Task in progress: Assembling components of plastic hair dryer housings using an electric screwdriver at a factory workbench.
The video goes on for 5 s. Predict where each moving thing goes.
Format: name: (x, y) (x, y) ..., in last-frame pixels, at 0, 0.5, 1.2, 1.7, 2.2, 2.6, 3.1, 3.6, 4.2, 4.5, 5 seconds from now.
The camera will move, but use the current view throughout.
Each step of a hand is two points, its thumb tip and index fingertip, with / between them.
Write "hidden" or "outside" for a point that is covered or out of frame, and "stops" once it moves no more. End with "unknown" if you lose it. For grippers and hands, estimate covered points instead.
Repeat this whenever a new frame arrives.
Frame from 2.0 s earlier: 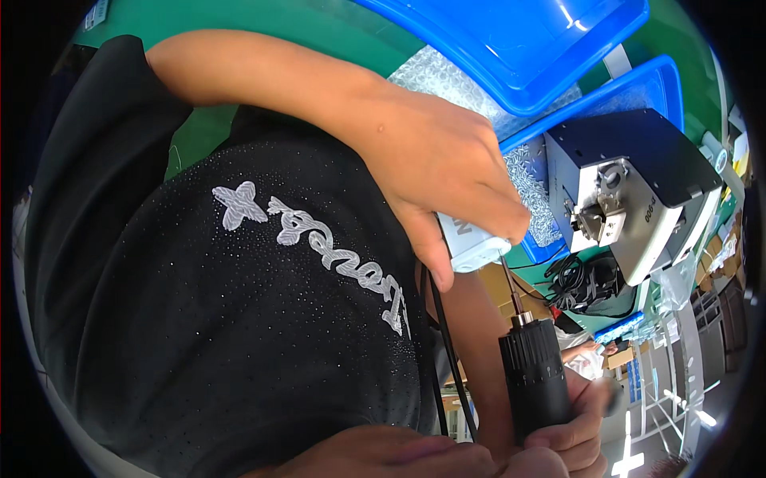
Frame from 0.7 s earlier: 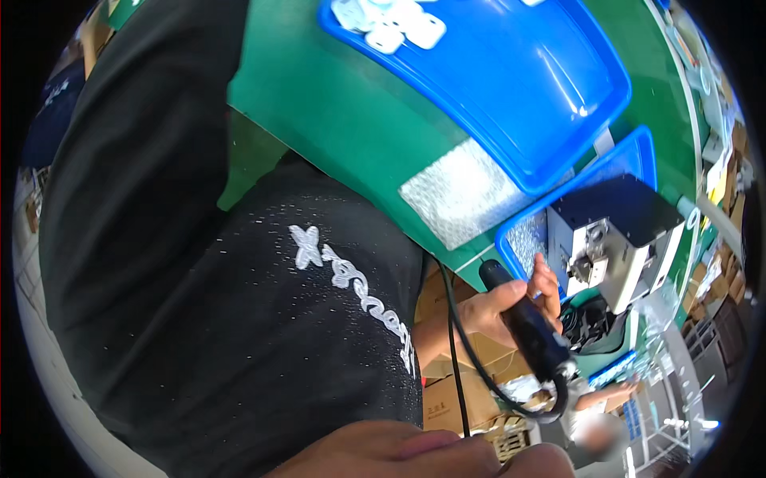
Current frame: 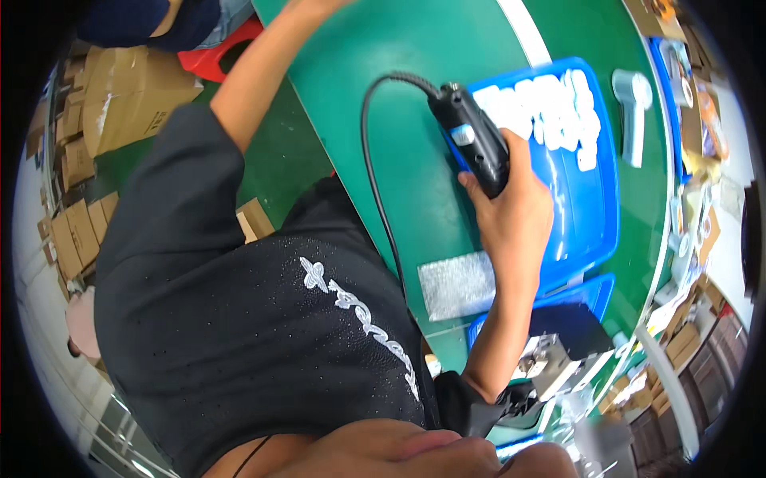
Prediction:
black electric screwdriver: (474, 141) (541, 208) (490, 436) (468, 425) (515, 449) (489, 457) (495, 437) (497, 443) (526, 435) (504, 449) (497, 454)
light blue plastic housing: hidden hidden (496, 314) (497, 355) (480, 344) (477, 354) stops
small white end cap: hidden hidden (520, 368) (503, 374) (479, 356) (478, 364) (480, 369) stops
left hand: outside outside (490, 346)/(517, 310) (505, 375)/(502, 358) (486, 360)/(488, 348) (477, 375)/(484, 355) (472, 384)/(485, 358) (470, 380)/(484, 356) (464, 385)/(481, 355) stops
right hand: (473, 176)/(503, 135) (514, 205)/(558, 189) (503, 364)/(528, 411) (462, 390)/(506, 426) outside/(545, 454) outside outside/(541, 471) outside/(536, 473) outside/(552, 456) outside/(537, 464) outside

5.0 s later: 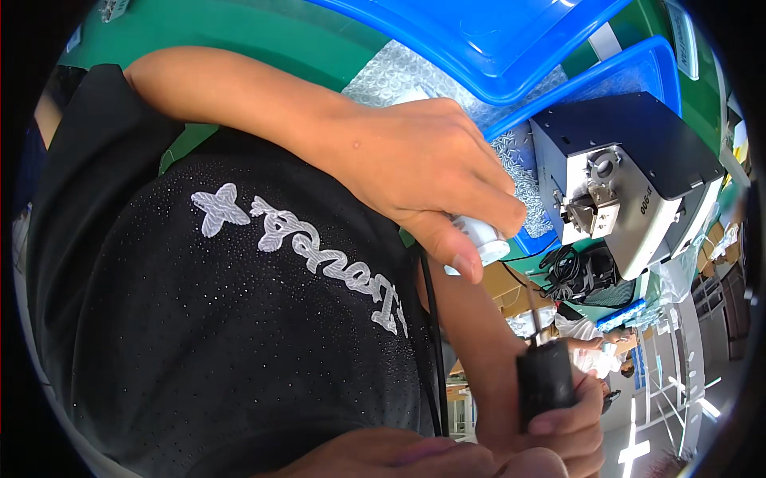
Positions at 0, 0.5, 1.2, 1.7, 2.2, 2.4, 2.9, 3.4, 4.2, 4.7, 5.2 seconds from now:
black electric screwdriver: (549, 404) (587, 373) (601, 352) (589, 364) (559, 383) (542, 391) (538, 400) outside outside (674, 241) (472, 433)
light blue plastic housing: hidden hidden hidden hidden hidden hidden hidden hidden hidden (88, 51) (490, 308)
small white end cap: hidden hidden hidden hidden hidden hidden hidden hidden hidden (535, 10) (527, 338)
left hand: (443, 294)/(486, 218) (452, 288)/(488, 221) (450, 286)/(488, 221) (448, 283)/(487, 218) (458, 284)/(483, 223) (454, 292)/(483, 226) (447, 293)/(468, 218) unknown
right hand: outside (573, 465)/(626, 411) (576, 442)/(652, 362) (575, 455)/(642, 382) unknown

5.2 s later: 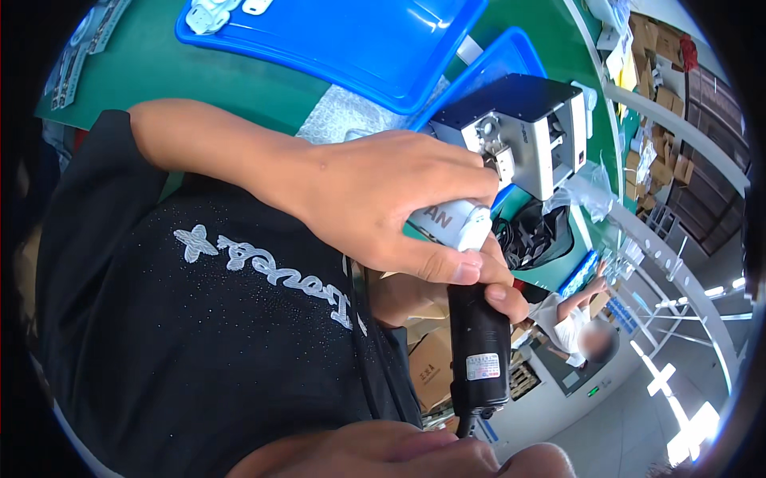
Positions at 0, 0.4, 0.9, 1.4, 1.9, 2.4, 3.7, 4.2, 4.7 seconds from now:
black electric screwdriver: (480, 335) (520, 294) (538, 301) (520, 285) (529, 318) (515, 278) (540, 283) (539, 271) (526, 253)
light blue plastic housing: (440, 220) (416, 181) (412, 195) (420, 205) (425, 206) (429, 212) (425, 210) (428, 219) (421, 203)
small white end cap: (475, 232) (443, 191) (430, 200) (436, 201) (441, 202) (443, 202) (441, 207) (441, 210) (427, 205)
left hand: (459, 270)/(472, 211) (438, 199)/(441, 182) (440, 202)/(431, 188) (442, 217)/(428, 191) (446, 219)/(431, 190) (441, 226)/(430, 195) (421, 245)/(445, 184) (420, 249)/(443, 188) (408, 248)/(433, 187)
right hand: (462, 265)/(509, 289) (519, 354)/(573, 292) (570, 377)/(608, 296) (600, 337)/(619, 303) (611, 345)/(632, 311) (602, 312)/(625, 261) (602, 329)/(635, 289) (584, 380)/(631, 308) (617, 321)/(638, 270)

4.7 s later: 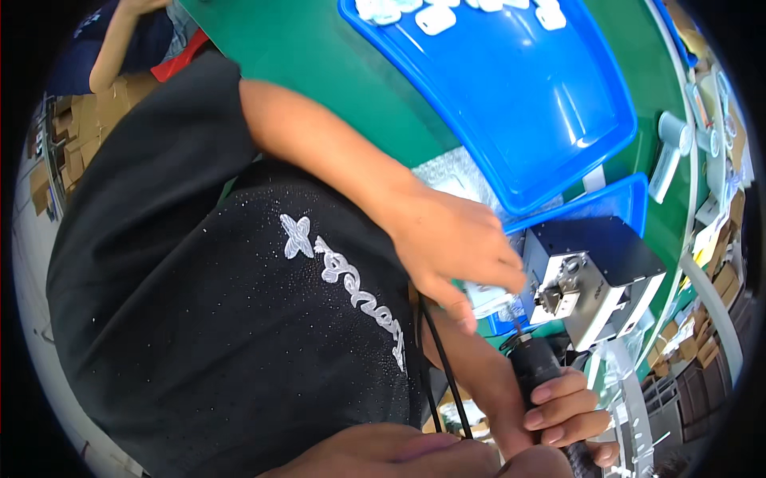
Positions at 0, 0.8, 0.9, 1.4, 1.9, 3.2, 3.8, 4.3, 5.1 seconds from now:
black electric screwdriver: (547, 394) (541, 6) outside (566, 9) (569, 251) (511, 424) (575, 404) (514, 426) (515, 398)
light blue plastic housing: (486, 295) outside outside (655, 135) stops
light blue plastic housing: hidden outside outside outside (316, 142) (486, 296) stops
small white end cap: hidden hidden hidden hidden (493, 256) (496, 305) stops
left hand: (457, 335)/(507, 293) outside unknown
right hand: outside/(616, 455) (491, 9)/(560, 12) (495, 5)/(559, 8) outside/(554, 4) (496, 272)/(566, 172) outside outside/(611, 419) outside outside/(576, 474)

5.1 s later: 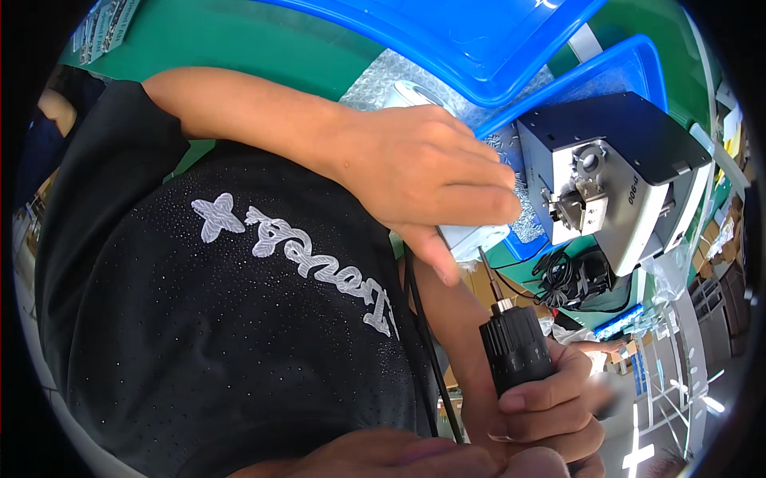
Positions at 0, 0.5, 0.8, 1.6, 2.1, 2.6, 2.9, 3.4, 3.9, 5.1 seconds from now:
black electric screwdriver: (524, 373) (558, 397) (512, 398) (579, 399) (518, 384) (527, 371) (531, 340) (638, 298) hidden (551, 228)
light blue plastic housing: (467, 234) (474, 228) (474, 234) (444, 225) (468, 233) (495, 217) (520, 197) hidden (689, 105) (689, 105)
light blue plastic housing: hidden hidden hidden hidden (126, 42) (126, 42) (126, 42) (126, 42) (126, 42) (312, 195)
small white end cap: (480, 244) (480, 243) (483, 246) (479, 245) (483, 245) (500, 239) hidden hidden hidden hidden
left hand: (438, 291)/(499, 205) (429, 289)/(495, 203) (431, 293)/(500, 205) (432, 279)/(502, 209) (438, 289)/(504, 207) (456, 281)/(512, 209) (481, 254)/(531, 175) unknown
right hand: outside outside/(623, 446) outside (557, 475)/(636, 415) outside outside (560, 437)/(606, 430) (651, 426)/(702, 193) unknown

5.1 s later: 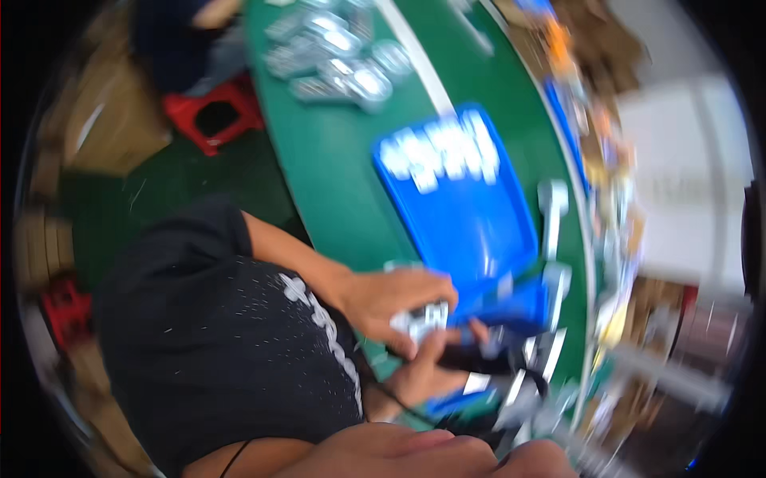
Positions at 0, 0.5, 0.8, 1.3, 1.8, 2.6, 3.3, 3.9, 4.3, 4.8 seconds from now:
black electric screwdriver: (479, 356) (505, 449) (482, 449) (460, 429) (513, 448) (458, 435) (449, 468) (449, 429) (453, 428) (463, 438)
light blue plastic housing: (416, 317) (436, 357) (431, 358) (422, 307) (424, 306) (417, 302) (420, 302) (415, 305) stops
left hand: (409, 361)/(448, 310) (441, 355)/(433, 358) (438, 361)/(428, 361) (432, 367)/(425, 365) (437, 366)/(427, 365) (436, 368)/(427, 365) (435, 367)/(426, 363) (435, 376)/(427, 370) (434, 385)/(424, 373) (434, 391)/(425, 374)
right hand: (442, 332)/(477, 328) outside/(541, 446) outside/(537, 444) outside/(535, 454) outside/(551, 442) outside/(535, 448) outside outside/(526, 452) outside/(500, 455) outside/(529, 462)

